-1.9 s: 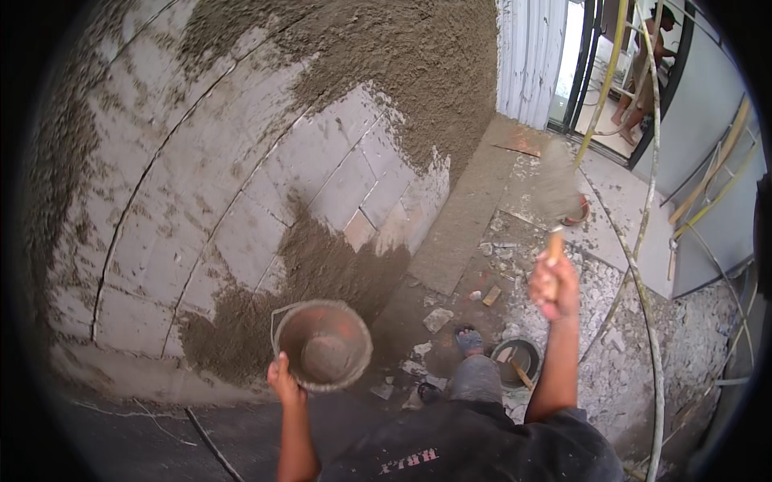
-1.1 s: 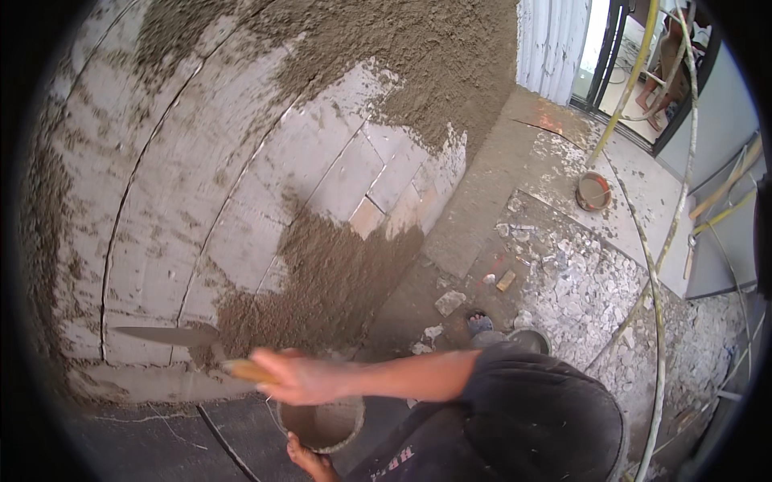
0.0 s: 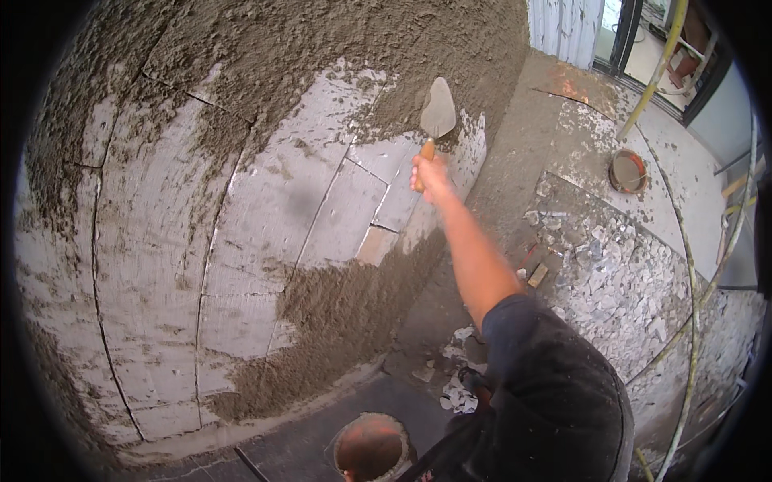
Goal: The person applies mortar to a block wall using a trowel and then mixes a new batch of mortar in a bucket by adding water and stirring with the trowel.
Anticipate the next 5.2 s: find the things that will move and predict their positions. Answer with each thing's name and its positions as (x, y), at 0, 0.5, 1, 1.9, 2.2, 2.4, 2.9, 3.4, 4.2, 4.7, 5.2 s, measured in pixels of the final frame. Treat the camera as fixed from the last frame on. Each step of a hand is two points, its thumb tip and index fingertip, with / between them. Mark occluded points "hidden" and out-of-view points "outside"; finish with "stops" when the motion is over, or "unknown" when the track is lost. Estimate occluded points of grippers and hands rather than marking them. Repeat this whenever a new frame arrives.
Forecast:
wooden-handled steel trowel: (435, 127) (443, 243) (474, 253) (316, 418) (312, 449) (282, 430) (287, 432) (303, 424) (355, 452) (377, 424) (704, 316)
small orange mortar bucket: (372, 449) (365, 420) (369, 397) (336, 335) (329, 331) (324, 328) (316, 332) (311, 353) (360, 308) (381, 316) (346, 419)
left hand: (353, 463)/(360, 465) (338, 456)/(347, 450) (332, 444)/(337, 449) (266, 447)/(269, 451) (261, 448)/(263, 456) (252, 450)/(256, 458) (254, 448)/(257, 458) (264, 446)/(261, 457) (289, 473)/(277, 476) (311, 394)/(315, 407) (314, 443)/(318, 450)
right hand: (410, 161)/(415, 162) (433, 292)/(430, 289) (475, 262)/(486, 249) (350, 441)/(365, 432) (340, 465)/(356, 456) (327, 456)/(338, 448) (338, 462)/(347, 451) (351, 448)/(355, 439) (386, 457)/(380, 470) (429, 440)/(410, 456) (652, 327)/(652, 311)

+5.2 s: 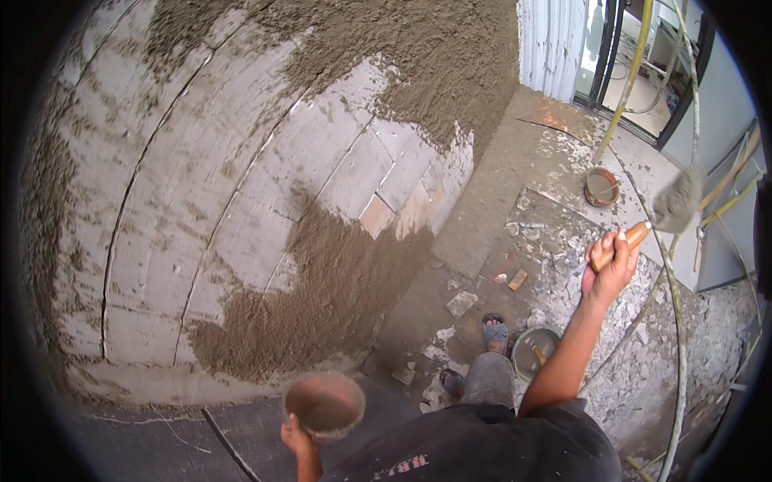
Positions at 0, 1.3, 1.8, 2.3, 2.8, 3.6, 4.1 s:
wooden-handled steel trowel: (661, 214) (573, 349) (582, 351) (590, 322) (600, 285) (610, 227) (596, 208)
small orange mortar bucket: (324, 406) (450, 309) (626, 280) stops
left hand: (291, 415)/(294, 425) (444, 314)/(443, 318) (553, 279)/(552, 270) (406, 294)/(399, 296) (463, 209)/(453, 215) (470, 220)/(472, 215) (443, 217)/(439, 221)
right hand: (618, 232)/(615, 223) (566, 355)/(557, 369) (566, 365)/(563, 370) (573, 333)/(574, 337) (554, 216)/(553, 223) (611, 235)/(606, 257) (601, 214)/(601, 228)

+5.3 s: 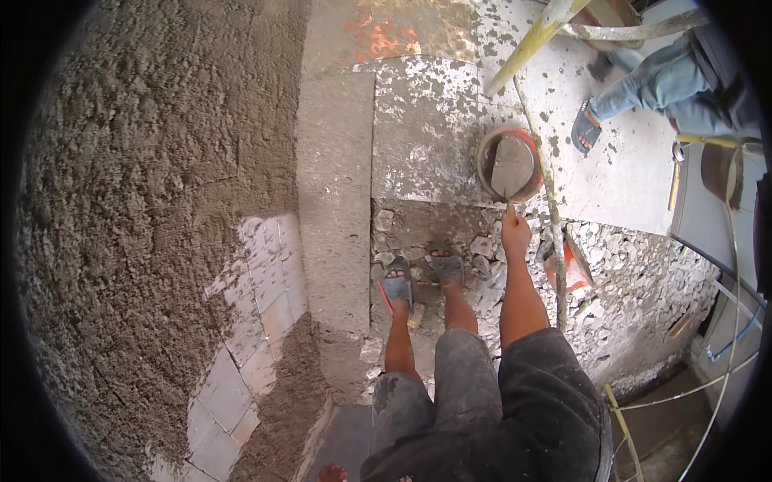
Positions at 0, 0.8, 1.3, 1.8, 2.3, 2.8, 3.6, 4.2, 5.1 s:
wooden-handled steel trowel: (511, 178) (118, 338) hidden hidden hidden hidden hidden hidden hidden
left hand: (342, 467)/(334, 458) (338, 401)/(340, 395) (350, 410)/(356, 403) (389, 427)/(398, 415) (384, 432)/(392, 419) (386, 430)/(392, 419) (466, 369)/(468, 365) (484, 360)/(484, 358) (431, 386)/(437, 382)
right hand: (505, 217)/(512, 221) (163, 376)/(136, 340) unknown

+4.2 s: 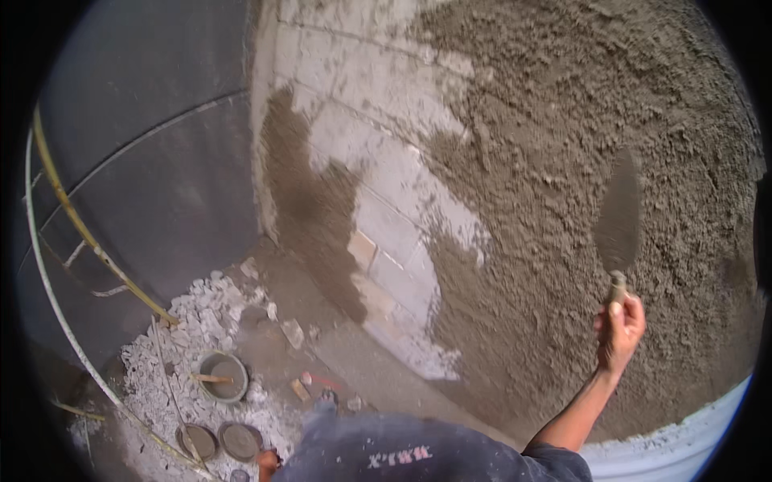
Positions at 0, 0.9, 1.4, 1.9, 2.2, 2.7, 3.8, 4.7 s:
wooden-handled steel trowel: (618, 247) (523, 180) (424, 269) (431, 347) (434, 376) (413, 392) (408, 394) (324, 392)
small orange mortar bucket: hidden hidden hidden hidden outside outside (313, 446) (289, 410)
left hand: (280, 449)/(280, 449) (271, 398)/(272, 404) (248, 416)/(252, 423) (317, 481)/outside outside outside (314, 453)/(317, 455) (240, 398)/(242, 402)
right hand: (614, 299)/(614, 297) (516, 236)/(524, 244) (427, 299)/(437, 298) (440, 393)/(441, 396) (455, 385)/(456, 390) (440, 403)/(442, 403) (430, 409)/(434, 407) (352, 396)/(341, 390)

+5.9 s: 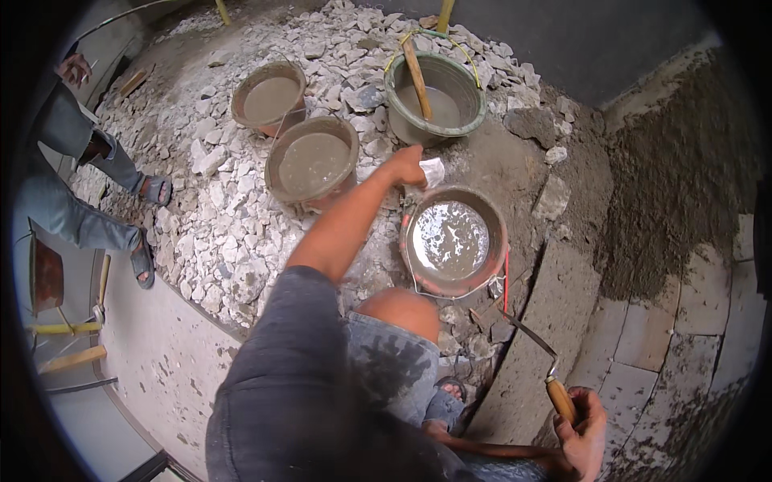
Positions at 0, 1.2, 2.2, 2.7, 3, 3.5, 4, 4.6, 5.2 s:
wooden-handled steel trowel: (545, 359) (539, 319) (472, 259) (478, 285) (478, 285) (478, 285) (468, 245) (492, 267) (495, 268)
green water bucket with yellow handle: (434, 96) (420, 132) stops
clear crumpled plastic bag: hidden hidden hidden (397, 161) (465, 224) (444, 170) hidden hidden (333, 281)
left hand: (426, 180)/(417, 156) (393, 136)/(393, 145) (429, 128)/(421, 132) (408, 145)/(409, 153) (469, 203)/(462, 207) (452, 160)/(443, 165) (411, 214)/(399, 200) (425, 251)/(431, 254) (412, 250)/(421, 254)
right hand: (560, 421)/(572, 396) (564, 391)/(568, 366) (502, 295)/(505, 288) (469, 248)/(461, 246) (467, 219)/(455, 216) (461, 229)/(451, 225) (470, 271)/(468, 271) (501, 281)/(503, 286) (504, 288)/(505, 289)

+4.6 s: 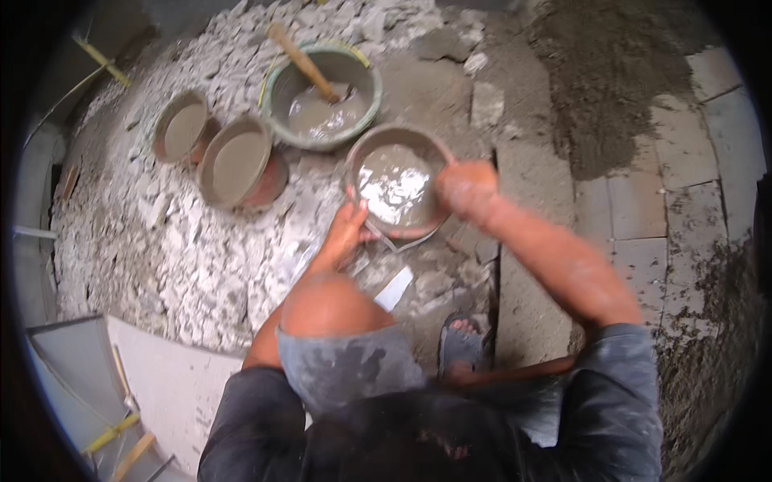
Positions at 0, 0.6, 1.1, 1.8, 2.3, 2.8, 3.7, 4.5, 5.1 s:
wooden-handled steel trowel: (437, 187) (438, 186) (424, 213) (427, 214) (436, 199) (410, 154) (431, 207) (426, 211) (419, 212)
left hand: (364, 199)/(374, 201) (352, 204)/(364, 204) (367, 206)/(377, 204) (375, 202)/(380, 204) (370, 204)/(381, 205) (367, 195)/(375, 202) (372, 186)/(381, 195) (368, 189)/(378, 195) (366, 196)/(376, 203)
right hand: (450, 196)/(455, 200) (454, 201)/(457, 202) (438, 224)/(444, 221) (438, 222)/(448, 220) (439, 198)/(452, 200) (450, 159)/(458, 159) (444, 215)/(455, 220) (439, 217)/(452, 223) (424, 220)/(438, 220)

